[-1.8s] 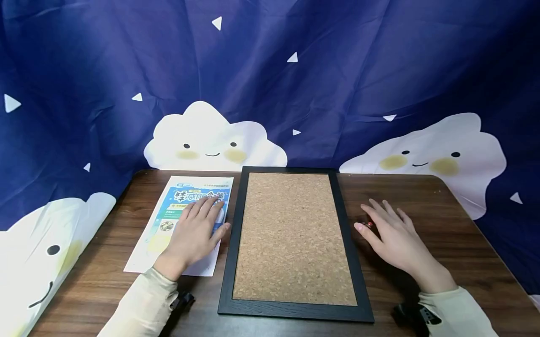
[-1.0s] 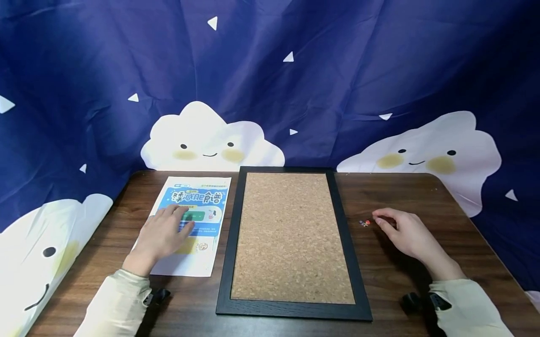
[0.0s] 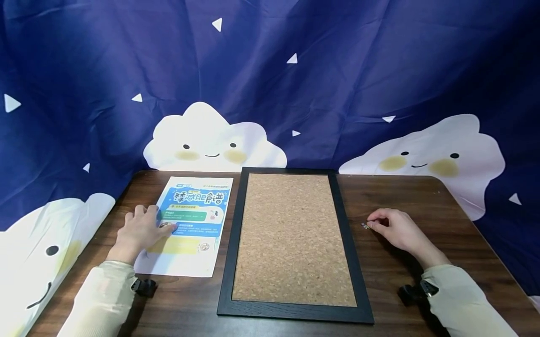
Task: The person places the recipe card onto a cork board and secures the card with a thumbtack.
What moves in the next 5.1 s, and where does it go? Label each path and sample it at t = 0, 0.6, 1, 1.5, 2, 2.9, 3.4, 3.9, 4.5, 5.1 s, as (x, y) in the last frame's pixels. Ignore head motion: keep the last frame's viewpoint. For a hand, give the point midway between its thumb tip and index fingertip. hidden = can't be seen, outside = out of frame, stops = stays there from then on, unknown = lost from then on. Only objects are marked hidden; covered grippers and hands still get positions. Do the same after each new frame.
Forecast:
colorful printed recipe card: (183, 224) (184, 223) (180, 223) (176, 220) (170, 215) (204, 217) (242, 223) (270, 226) (286, 226) (290, 229)
red thumbtack: (370, 224) (370, 223) (372, 223) (377, 225) (378, 226) (376, 226) (371, 226) (361, 223) (351, 223) (346, 223)
left hand: (172, 218) (170, 216) (166, 213) (152, 210) (139, 206) (174, 212) (213, 220) (242, 222) (259, 222) (264, 224)
right hand: (375, 224) (376, 225) (378, 225) (383, 227) (383, 228) (381, 229) (377, 228) (368, 226) (357, 225) (353, 225)

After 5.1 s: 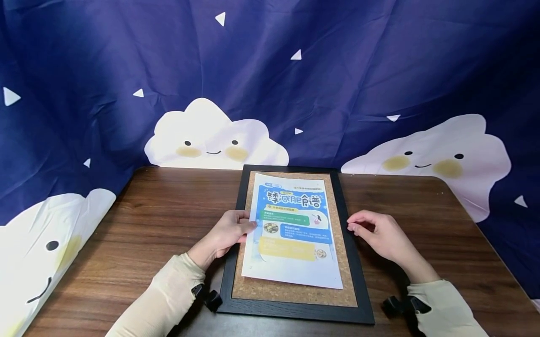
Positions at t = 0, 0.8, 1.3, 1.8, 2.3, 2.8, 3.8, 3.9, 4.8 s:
red thumbtack: (348, 223) (346, 223) (341, 223) (338, 221) (321, 217) (305, 206) (286, 194) (284, 193) (273, 187)
left hand: (265, 222) (256, 216) (261, 225) (263, 230) stops
right hand: (355, 225) (354, 225) (349, 224) (344, 224) (327, 219) (312, 210) (292, 195) (291, 194) (280, 187)

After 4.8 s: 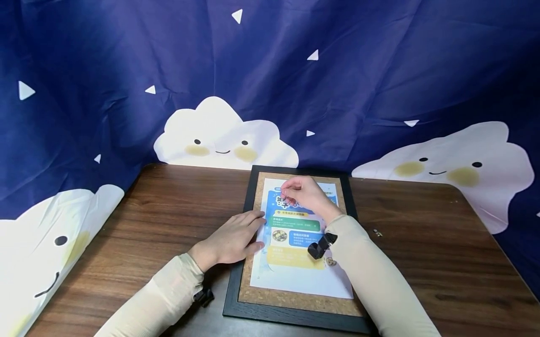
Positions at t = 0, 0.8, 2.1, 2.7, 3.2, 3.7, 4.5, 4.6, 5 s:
red thumbtack: (282, 189) (271, 183) stops
right hand: (289, 189) (278, 183) (274, 181) (276, 182) (276, 182) (275, 184) (282, 184) (284, 184) (289, 188)

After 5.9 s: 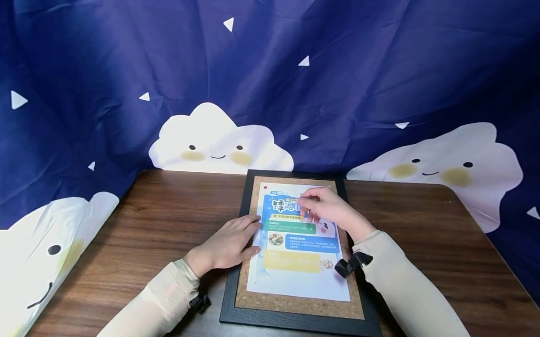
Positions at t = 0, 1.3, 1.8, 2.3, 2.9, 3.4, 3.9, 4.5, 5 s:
right hand: (305, 202) (345, 215) (360, 218) (372, 223) (381, 228) (381, 234) stops

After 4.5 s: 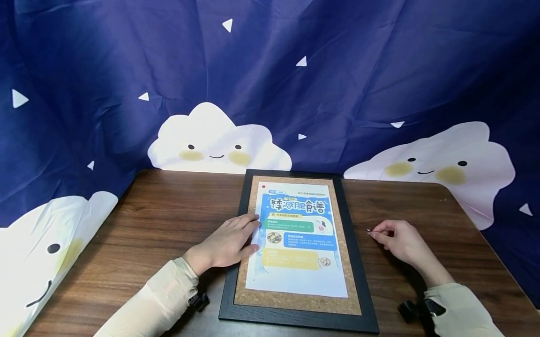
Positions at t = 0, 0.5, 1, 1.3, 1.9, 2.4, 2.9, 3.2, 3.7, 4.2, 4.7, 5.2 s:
pale silvery thumbtack: (370, 231) (370, 230) (367, 226) (361, 230) (358, 227) (354, 227) (349, 223) (346, 215) (341, 211) (336, 209) (331, 204) (330, 197)
right hand: (379, 235) (378, 231) (372, 228) (366, 232) (364, 230) (359, 230) (353, 225) (351, 217) (347, 212) (342, 210) (337, 206) (337, 198)

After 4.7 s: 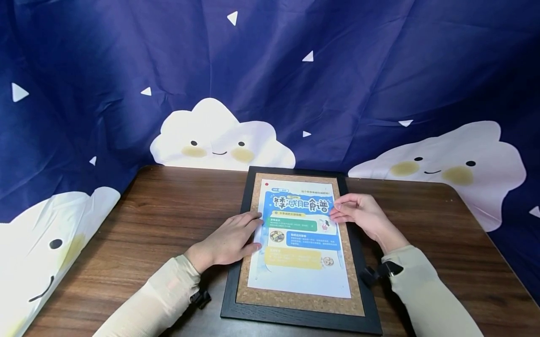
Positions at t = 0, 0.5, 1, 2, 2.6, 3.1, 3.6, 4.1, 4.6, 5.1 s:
pale silvery thumbtack: (335, 203) (334, 196) (331, 189) (327, 186) stops
right hand: (341, 206) (341, 197) (336, 190) (332, 188) stops

